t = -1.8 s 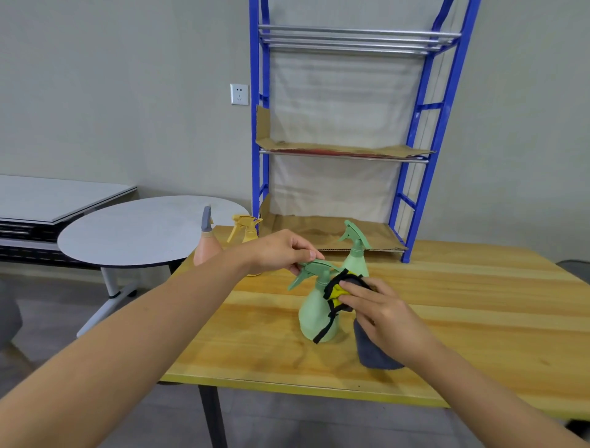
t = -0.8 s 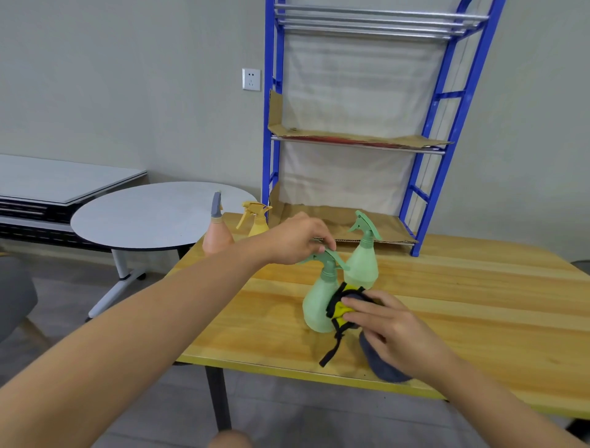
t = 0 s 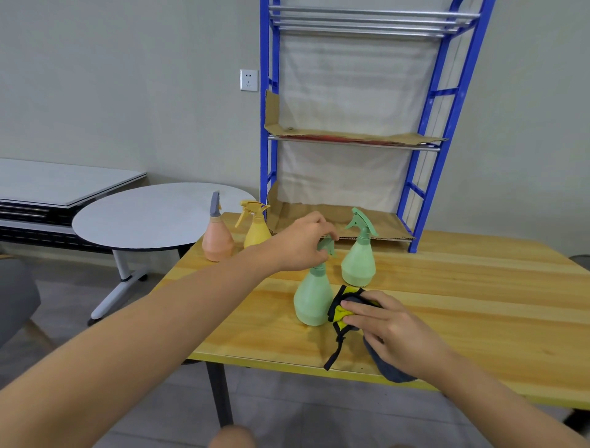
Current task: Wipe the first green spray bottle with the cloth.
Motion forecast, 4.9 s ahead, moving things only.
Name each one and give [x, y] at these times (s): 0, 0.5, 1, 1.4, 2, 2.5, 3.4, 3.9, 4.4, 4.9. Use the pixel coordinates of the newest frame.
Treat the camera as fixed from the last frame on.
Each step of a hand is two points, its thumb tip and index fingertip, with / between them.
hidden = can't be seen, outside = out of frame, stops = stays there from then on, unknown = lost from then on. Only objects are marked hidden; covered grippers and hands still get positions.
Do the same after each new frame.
dark gray and yellow cloth: [361, 328] [329, 321] [305, 324] [308, 325] [336, 298] [335, 322] [327, 309] [321, 296] [343, 283] [366, 292]
left hand: [325, 250]/[336, 238] [326, 246]/[332, 238] [325, 246]/[328, 243] [324, 247]/[328, 245] [323, 246]/[327, 246] [324, 246]/[327, 247] [325, 242]/[326, 245] [322, 246]/[320, 253] [322, 244]/[317, 255] [311, 235]/[321, 246]
right hand: [364, 335]/[343, 321] [331, 324]/[313, 311] [310, 334]/[297, 333] [311, 339]/[298, 337] [341, 304]/[327, 297] [345, 326]/[325, 318] [327, 309]/[316, 300] [320, 295]/[310, 280] [342, 280]/[334, 265] [368, 293]/[355, 274]

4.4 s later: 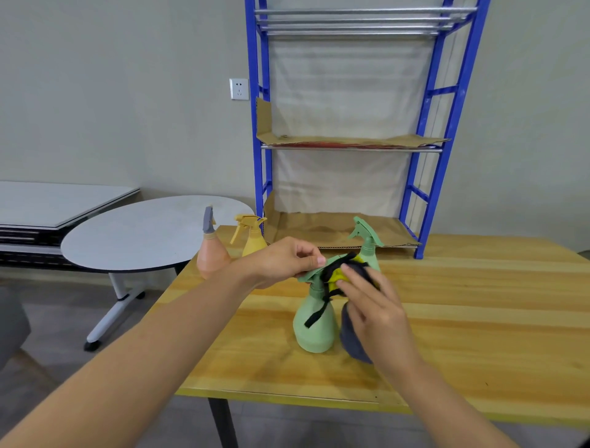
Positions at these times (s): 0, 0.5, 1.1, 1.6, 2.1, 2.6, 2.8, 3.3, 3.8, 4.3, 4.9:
green spray bottle: [314, 309] [316, 309] [314, 311] [319, 307] [324, 281] [329, 287] [319, 277] [309, 275] [312, 274] [311, 273] [311, 269]
dark gray and yellow cloth: [349, 303] [376, 310] [323, 289] [403, 320] [357, 360] [374, 346] [358, 355] [353, 343] [360, 335] [351, 338] [363, 332]
left hand: [324, 260]/[319, 271] [312, 250]/[323, 261] [327, 338]/[312, 300] [336, 310]/[321, 287] [330, 255]/[332, 264] [331, 267]/[338, 272] [327, 259]/[330, 268] [332, 268]/[327, 270] [317, 272]/[327, 271] [323, 267]/[329, 274] [316, 277]/[329, 272]
right hand: [349, 299]/[338, 282] [378, 311]/[363, 292] [328, 285]/[310, 286] [399, 305]/[375, 291] [362, 349]/[347, 323] [376, 332]/[366, 306] [363, 336]/[350, 310] [357, 330]/[344, 304] [362, 324]/[352, 298] [355, 329]/[341, 305] [365, 324]/[356, 295]

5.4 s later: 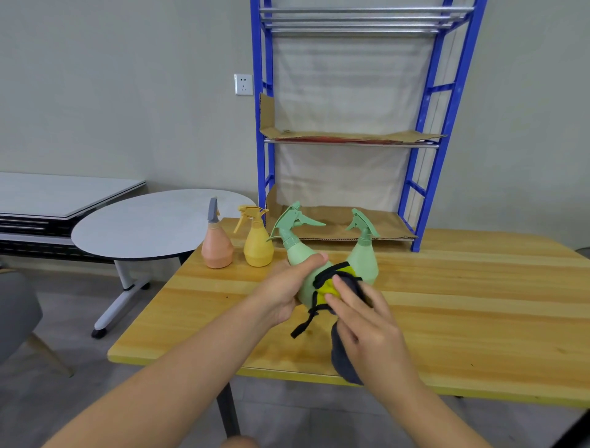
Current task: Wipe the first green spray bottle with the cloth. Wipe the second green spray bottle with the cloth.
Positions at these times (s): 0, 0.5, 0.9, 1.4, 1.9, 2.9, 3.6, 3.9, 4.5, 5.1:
green spray bottle: [304, 260] [308, 268] [305, 277] [299, 272] [291, 262] [209, 259] [206, 255] stops
green spray bottle: [363, 252] [363, 252] [363, 252] [363, 252] [363, 252] [363, 252] [365, 252] [357, 260] [339, 287] [339, 289]
dark gray and yellow cloth: [341, 314] [339, 316] [339, 315] [326, 314] [314, 329] [324, 303] [403, 306] [397, 307] [329, 304] [325, 327]
left hand: [326, 257]/[323, 264] [310, 245]/[315, 259] [307, 256]/[315, 271] [302, 252]/[309, 267] [292, 243]/[297, 256] [221, 275]/[202, 266] [357, 224]/[369, 222] [356, 232]/[366, 227] [340, 251]/[348, 246] [338, 251]/[351, 247]
right hand: [341, 318]/[328, 298] [342, 309]/[332, 289] [342, 307]/[332, 289] [325, 322]/[314, 304] [316, 331]/[303, 315] [321, 309]/[304, 287] [400, 300]/[382, 282] [392, 301]/[376, 284] [340, 328]/[329, 322] [335, 350]/[321, 347]

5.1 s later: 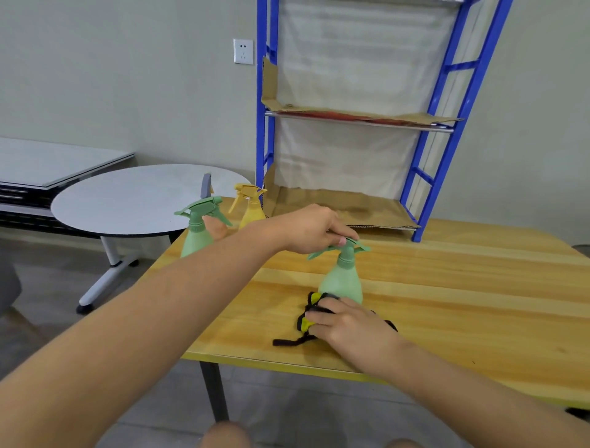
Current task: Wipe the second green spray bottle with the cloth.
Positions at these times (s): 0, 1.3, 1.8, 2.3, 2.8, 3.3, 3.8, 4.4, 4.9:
green spray bottle: [343, 279] [343, 281] [344, 283] [342, 282] [337, 280] [335, 282] [338, 280] [329, 279] [334, 277]
dark gray and yellow cloth: [323, 317] [358, 315] [378, 301] [381, 309] [352, 288] [341, 286] [358, 279] [341, 283] [329, 292]
left hand: [342, 238]/[356, 234] [345, 238]/[360, 236] [347, 240]/[363, 238] [346, 238]/[360, 235] [346, 228]/[345, 238] [355, 233]/[336, 251] [352, 226]/[339, 244] [351, 228]/[348, 245] [351, 229]/[349, 244]
right hand: [333, 341]/[318, 338] [366, 319]/[352, 313] [381, 299]/[362, 288] [386, 305]/[363, 294] [350, 285]/[342, 266] [342, 291]/[333, 266] [362, 268]/[353, 251] [345, 275]/[336, 260] [337, 290]/[323, 272]

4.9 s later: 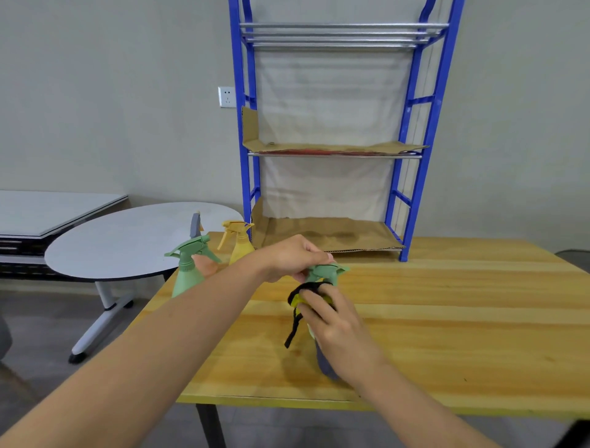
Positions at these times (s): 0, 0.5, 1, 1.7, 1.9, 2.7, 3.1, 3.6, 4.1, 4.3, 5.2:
dark gray and yellow cloth: [317, 321] [356, 309] [377, 282] [342, 280] [378, 291] [371, 346] [318, 321] [316, 321] [302, 337] [304, 341] [305, 330]
left hand: [332, 258]/[333, 272] [336, 256]/[331, 274] [320, 269]/[315, 261] [311, 277]/[309, 274] [314, 276]/[316, 268] [333, 267]/[342, 248] [324, 268]/[327, 261] [327, 266]/[328, 263] [324, 267]/[327, 265] [325, 267]/[327, 263] [323, 266]/[308, 275]
right hand: [324, 319]/[310, 301] [349, 300]/[342, 286] [367, 268]/[353, 251] [332, 266]/[319, 260] [367, 272]/[350, 267] [365, 340]/[342, 331] [322, 329]/[303, 314] [313, 330]/[303, 326] [309, 351]/[296, 349] [333, 355]/[299, 343] [318, 344]/[298, 340]

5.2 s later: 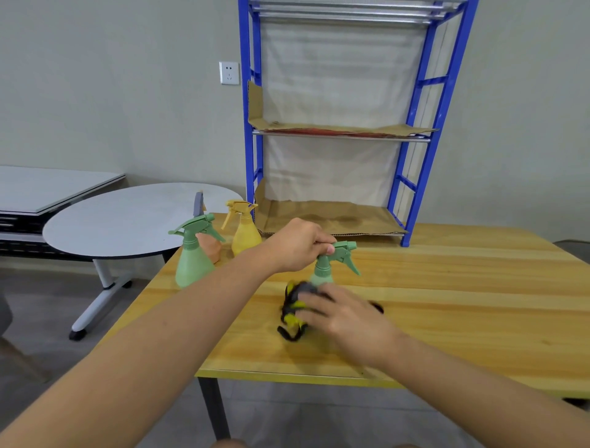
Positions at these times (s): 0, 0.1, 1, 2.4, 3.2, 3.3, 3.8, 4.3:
green spray bottle: [321, 280] [320, 286] [320, 292] stops
dark gray and yellow cloth: [310, 309] [309, 325] [339, 321] [313, 287] [383, 313] [393, 297] [343, 244] [382, 246]
left hand: [329, 247]/[314, 255] [329, 247]/[313, 256] [330, 250]/[331, 252] [332, 247]/[332, 260] [329, 244]/[334, 257] [315, 234]/[329, 248] [328, 323]/[316, 281] [327, 322]/[311, 280]
right hand: [323, 322]/[302, 318] [327, 338]/[305, 336] [363, 320]/[344, 312] [328, 303]/[314, 284] [388, 325]/[375, 299] [396, 310]/[386, 280] [337, 251]/[330, 233] [384, 248]/[376, 224]

